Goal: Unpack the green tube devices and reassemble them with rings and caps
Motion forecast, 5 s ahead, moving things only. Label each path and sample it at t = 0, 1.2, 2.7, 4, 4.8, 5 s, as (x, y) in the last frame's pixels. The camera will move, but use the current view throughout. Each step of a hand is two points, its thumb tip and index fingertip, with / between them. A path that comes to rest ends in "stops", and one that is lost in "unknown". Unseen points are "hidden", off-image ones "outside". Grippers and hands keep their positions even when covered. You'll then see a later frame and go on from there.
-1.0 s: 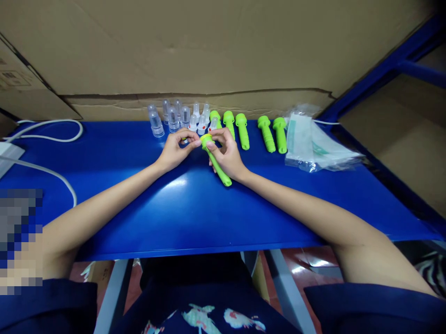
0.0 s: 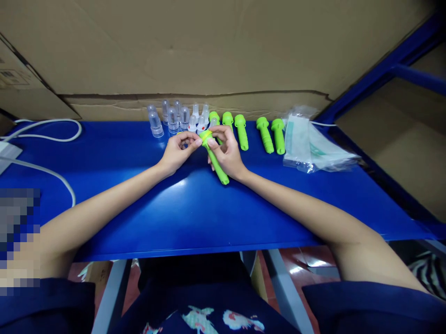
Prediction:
left hand: (206, 141)/(198, 143) (197, 140)/(195, 145) (192, 142)/(190, 148) (194, 140)/(192, 145) (194, 141)/(192, 145) (198, 142)/(192, 144)
right hand: (206, 140)/(209, 131) (203, 138)/(201, 145) (193, 141)/(200, 149) (197, 138)/(201, 147) stops

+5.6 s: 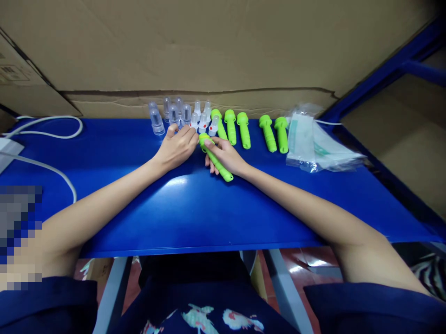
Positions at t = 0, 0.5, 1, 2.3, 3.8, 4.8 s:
right hand: (198, 136)/(203, 146) (200, 136)/(202, 139) (206, 131)/(210, 135) (203, 135)/(205, 148) (207, 128)/(201, 144) (203, 133)/(202, 149)

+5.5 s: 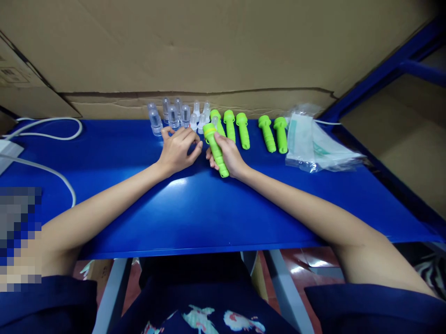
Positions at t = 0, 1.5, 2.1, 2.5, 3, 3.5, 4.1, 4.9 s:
left hand: (198, 142)/(196, 145) (204, 145)/(207, 136) (199, 148)/(210, 136) (202, 140)/(200, 139) (205, 147)/(209, 140) (200, 139)/(198, 135) (200, 138)/(198, 138) (200, 140)/(205, 132)
right hand: (209, 126)/(209, 140) (202, 148)/(205, 146) (202, 137)/(209, 138) (204, 134)/(202, 145) (211, 125)/(208, 143) (206, 132)/(202, 142) (203, 133)/(200, 157) (203, 141)/(198, 134)

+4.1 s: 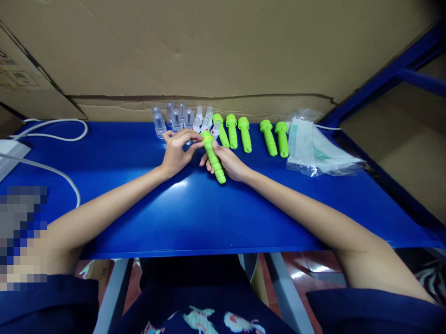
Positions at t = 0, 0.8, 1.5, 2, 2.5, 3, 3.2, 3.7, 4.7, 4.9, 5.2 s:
left hand: (203, 141)/(201, 141) (204, 142)/(208, 135) (199, 146)/(211, 135) (197, 146)/(210, 134) (194, 142)/(201, 138) (194, 144)/(205, 140) (194, 144)/(206, 141) (195, 143)/(207, 141) (201, 135)/(204, 134) (199, 132)/(204, 135) (204, 140)/(202, 140)
right hand: (206, 136)/(203, 159) (207, 144)/(201, 137) (205, 146)/(207, 140) (205, 146)/(209, 139) (207, 142)/(209, 135) (208, 141)/(210, 136) (207, 144)/(214, 136) (203, 148)/(212, 139) (205, 144)/(201, 146) (206, 144)/(203, 149) (206, 142)/(203, 151)

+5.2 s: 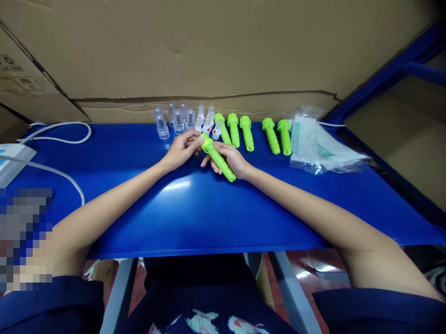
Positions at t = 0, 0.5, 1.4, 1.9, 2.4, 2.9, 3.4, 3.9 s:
green tube device: (218, 158) (214, 158) (206, 148) (206, 150) (206, 153) (208, 166) (208, 168) (258, 113)
left hand: (206, 140)/(204, 140) (206, 138)/(203, 140) (196, 130)/(192, 133) (194, 128)/(191, 133) (197, 129)/(191, 136) (205, 137)/(194, 145) (203, 133)/(194, 147) (195, 121)/(200, 139)
right hand: (208, 142)/(204, 151) (204, 147)/(201, 137) (203, 149)/(206, 139) (200, 151)/(202, 150) (200, 152)/(201, 152) (200, 155)/(200, 150) (196, 159)/(203, 156) (247, 102)/(259, 92)

